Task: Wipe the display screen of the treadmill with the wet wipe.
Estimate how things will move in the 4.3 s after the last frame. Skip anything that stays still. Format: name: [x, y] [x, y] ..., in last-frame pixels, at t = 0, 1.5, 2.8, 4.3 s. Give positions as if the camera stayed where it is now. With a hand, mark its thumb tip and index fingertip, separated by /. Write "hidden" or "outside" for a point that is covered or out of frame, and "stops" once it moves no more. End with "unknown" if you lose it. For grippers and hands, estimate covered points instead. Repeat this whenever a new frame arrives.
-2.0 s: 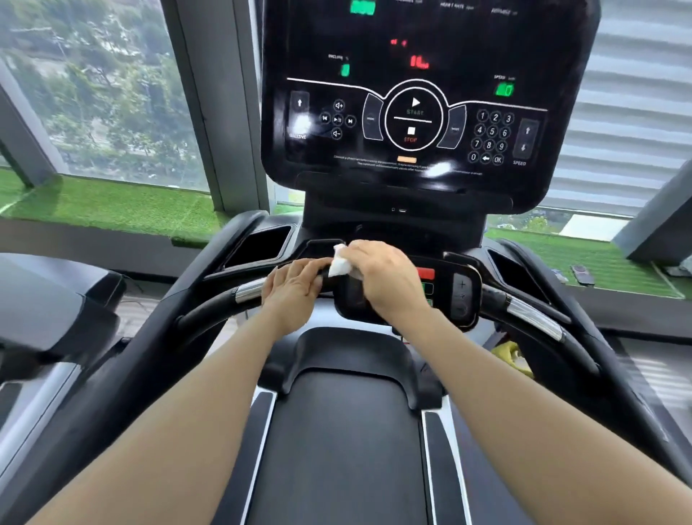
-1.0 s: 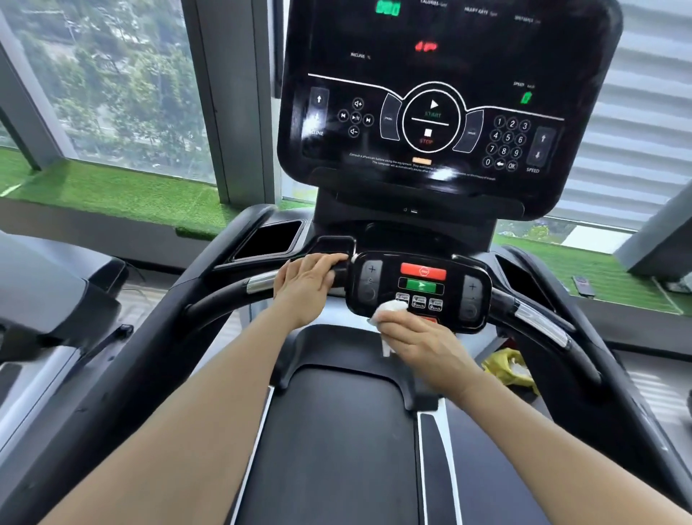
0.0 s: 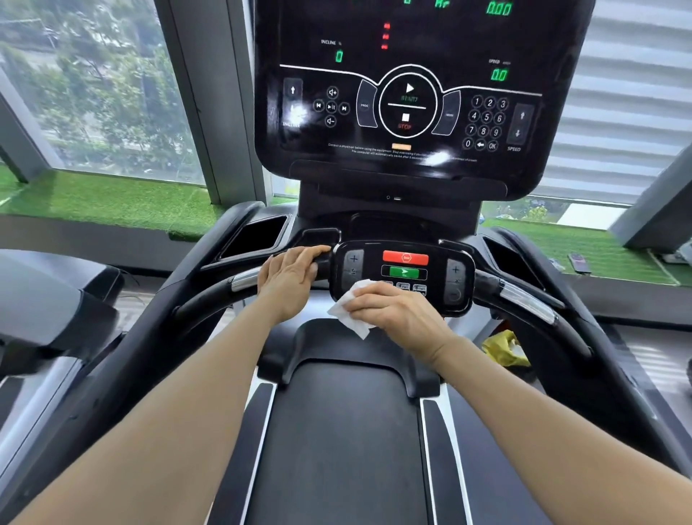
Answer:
crumpled white wet wipe: [353, 307] [442, 294] [339, 256] [424, 242]
left hand: [311, 262]/[327, 245] [436, 281]/[441, 280] [291, 279]/[306, 245] [291, 282]/[305, 238]
right hand: [367, 313]/[351, 317] [452, 308]/[444, 281] [370, 258]/[345, 243] [445, 254]/[438, 242]

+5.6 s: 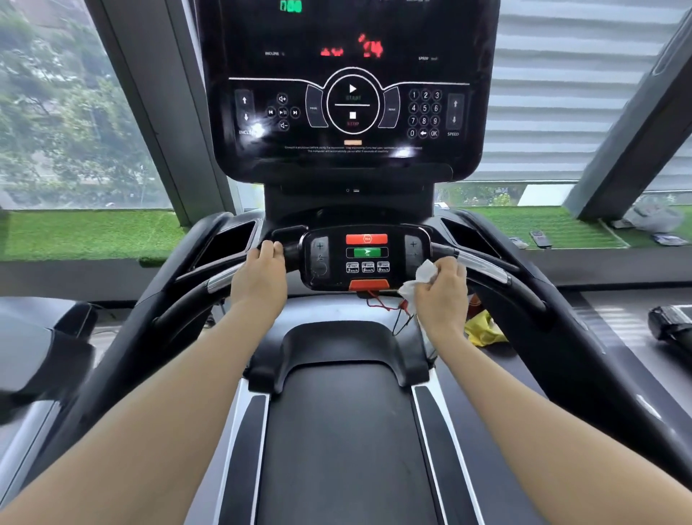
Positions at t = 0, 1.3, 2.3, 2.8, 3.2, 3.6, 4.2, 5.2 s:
crumpled white wet wipe: [417, 284] [325, 242] [326, 294] [350, 277] [394, 278] [419, 284] [373, 305] [322, 300]
left hand: [267, 274]/[272, 237] [267, 276]/[274, 232] [265, 278]/[272, 234] [276, 286]/[287, 246] [330, 320]/[347, 289] [331, 326]/[350, 291] [312, 335]/[333, 299] [261, 327]/[274, 290]
right hand: [427, 278]/[430, 272] [345, 222]/[339, 223] [334, 290]/[333, 293] [360, 271]/[363, 278] [410, 284]/[403, 284] [436, 278]/[427, 274] [382, 294]/[378, 300] [332, 288]/[335, 298]

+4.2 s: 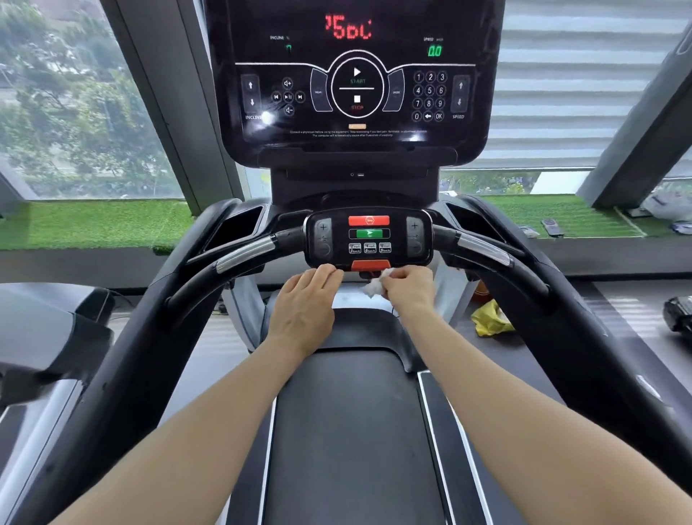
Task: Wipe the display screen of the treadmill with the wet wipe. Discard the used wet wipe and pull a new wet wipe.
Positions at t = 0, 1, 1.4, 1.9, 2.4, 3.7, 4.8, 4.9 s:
crumpled white wet wipe: [375, 286] [325, 279] [282, 257] [279, 249] [415, 225] hidden hidden hidden
left hand: [316, 313]/[336, 279] [268, 305]/[279, 270] [236, 289]/[243, 253] [244, 263]/[252, 244] [369, 223]/[381, 208] unknown
right hand: [384, 275]/[380, 280] [335, 268]/[338, 277] [292, 240]/[295, 250] [286, 238]/[287, 240] [422, 216]/[426, 220] unknown

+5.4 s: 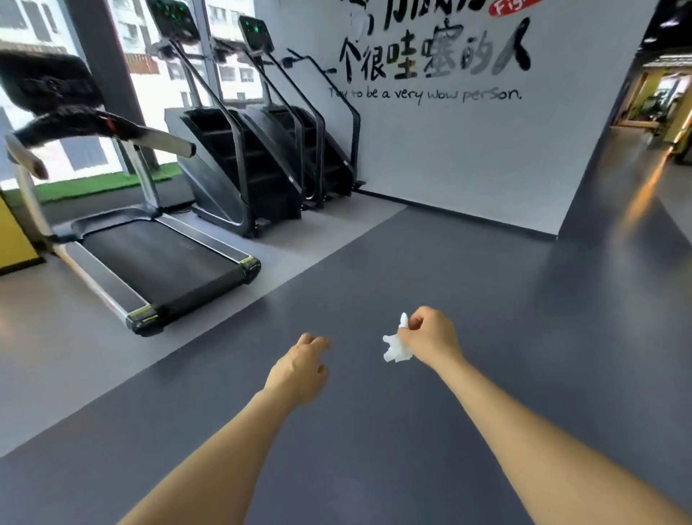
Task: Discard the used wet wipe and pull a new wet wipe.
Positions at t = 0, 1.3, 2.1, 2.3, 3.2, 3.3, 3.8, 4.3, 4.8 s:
crumpled white wet wipe: [397, 343] outside hidden hidden hidden hidden hidden hidden hidden
left hand: [319, 363]/[328, 344] outside unknown
right hand: [405, 326]/[413, 333] outside unknown

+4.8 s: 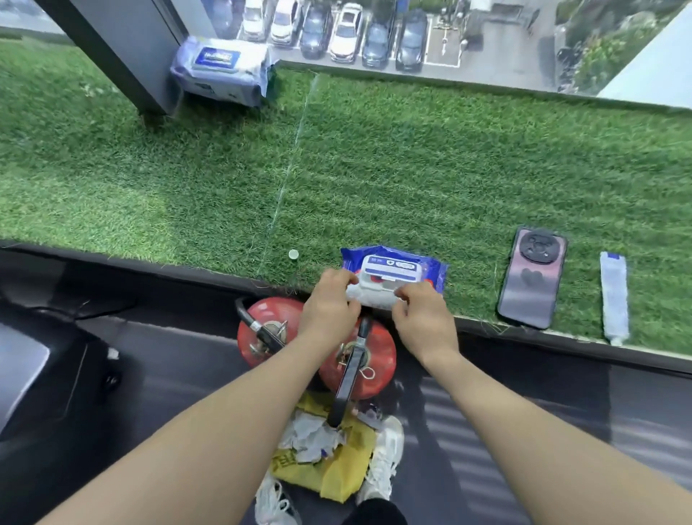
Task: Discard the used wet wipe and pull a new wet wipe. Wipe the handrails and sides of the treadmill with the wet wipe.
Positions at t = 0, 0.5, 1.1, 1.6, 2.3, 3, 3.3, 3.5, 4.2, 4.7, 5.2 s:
white wet wipe sheet: hidden hidden hidden [391, 264] [475, 241] [456, 267] [462, 274] [451, 278] hidden hidden hidden
blue and white wet wipe pack with flip lid: [391, 276] [390, 280] [394, 282] [393, 282] [398, 284] [386, 281] [389, 279] [392, 281] [374, 294] stops
left hand: [354, 297]/[354, 278] [371, 262]/[368, 253] [377, 271]/[370, 255] [374, 276]/[372, 256] [398, 259]/[388, 205] [392, 316]/[400, 279] [395, 295]/[403, 274] [387, 294]/[391, 267] unknown
right hand: [403, 300]/[397, 291] [398, 270]/[392, 262] [381, 267]/[385, 267] [387, 255]/[391, 255] [512, 226]/[502, 234] [475, 255]/[475, 276] [480, 259]/[481, 279] [474, 253]/[468, 272] unknown

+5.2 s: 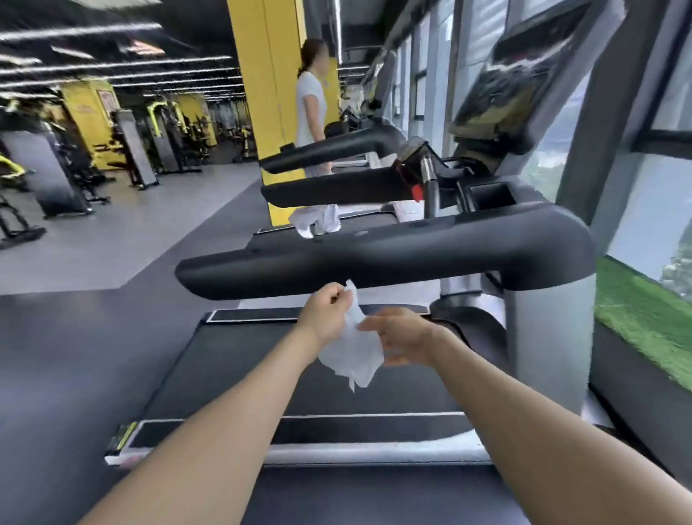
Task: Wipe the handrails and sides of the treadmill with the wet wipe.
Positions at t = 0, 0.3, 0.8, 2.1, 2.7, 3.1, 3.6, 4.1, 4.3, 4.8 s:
white wet wipe sheet: [351, 343] [147, 347] outside [91, 245] [152, 213] [192, 226] [268, 212] [317, 157] [345, 149] [399, 140]
left hand: [350, 291]/[348, 307] [130, 296]/[126, 313] outside [82, 242]/[89, 233] [153, 208]/[153, 211] [195, 210]/[197, 211] [271, 202]/[275, 204] [320, 152]/[322, 153] [346, 145]/[350, 147] [395, 135]/[400, 136]
right hand: [360, 330]/[363, 330] [191, 340]/[174, 330] [17, 312]/[29, 313] [96, 252]/[109, 246] [159, 213]/[153, 211] [196, 221]/[195, 221] [276, 209]/[270, 206] [327, 150]/[318, 147] [352, 144]/[346, 141] [408, 119]/[415, 123]

